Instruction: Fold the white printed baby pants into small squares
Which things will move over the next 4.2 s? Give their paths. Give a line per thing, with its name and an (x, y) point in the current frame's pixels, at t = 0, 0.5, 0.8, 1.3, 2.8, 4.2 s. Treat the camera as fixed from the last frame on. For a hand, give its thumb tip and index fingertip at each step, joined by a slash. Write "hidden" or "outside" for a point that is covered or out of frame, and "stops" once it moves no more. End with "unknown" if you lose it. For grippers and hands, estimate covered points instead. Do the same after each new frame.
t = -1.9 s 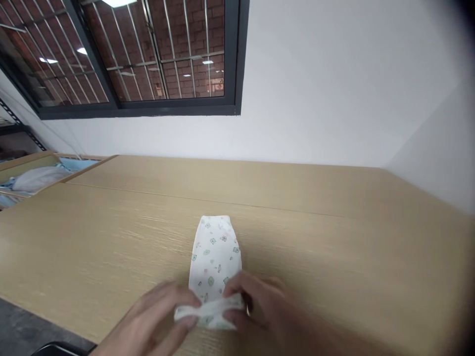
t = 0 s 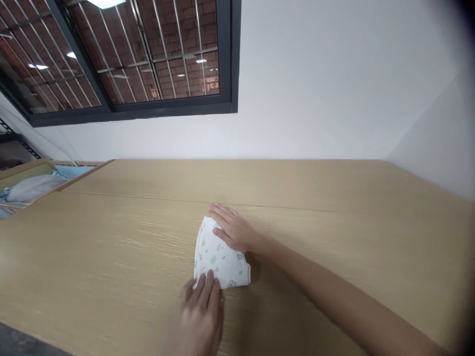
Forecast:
white printed baby pants: (220, 255) (220, 243) (218, 235) (223, 228) (220, 228) (232, 230)
left hand: (214, 300)/(219, 281) (205, 264)/(209, 261) (204, 239)/(205, 231) (205, 224)/(207, 215) (212, 241)/(213, 222) (240, 274)/(250, 262)
right hand: (214, 231)/(207, 216) (238, 268)/(231, 260) (232, 229)/(234, 233) (233, 217)/(234, 213) (235, 236)/(222, 223) (218, 252)/(208, 254)

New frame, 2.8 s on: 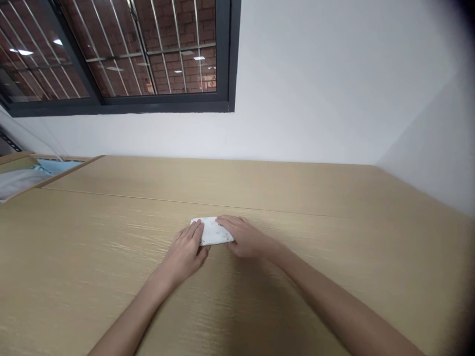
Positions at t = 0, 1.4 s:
white printed baby pants: (213, 231) (225, 234)
left hand: (204, 245)/(205, 224) (232, 281)/(243, 267)
right hand: (228, 240)/(215, 226) (209, 259)/(199, 261)

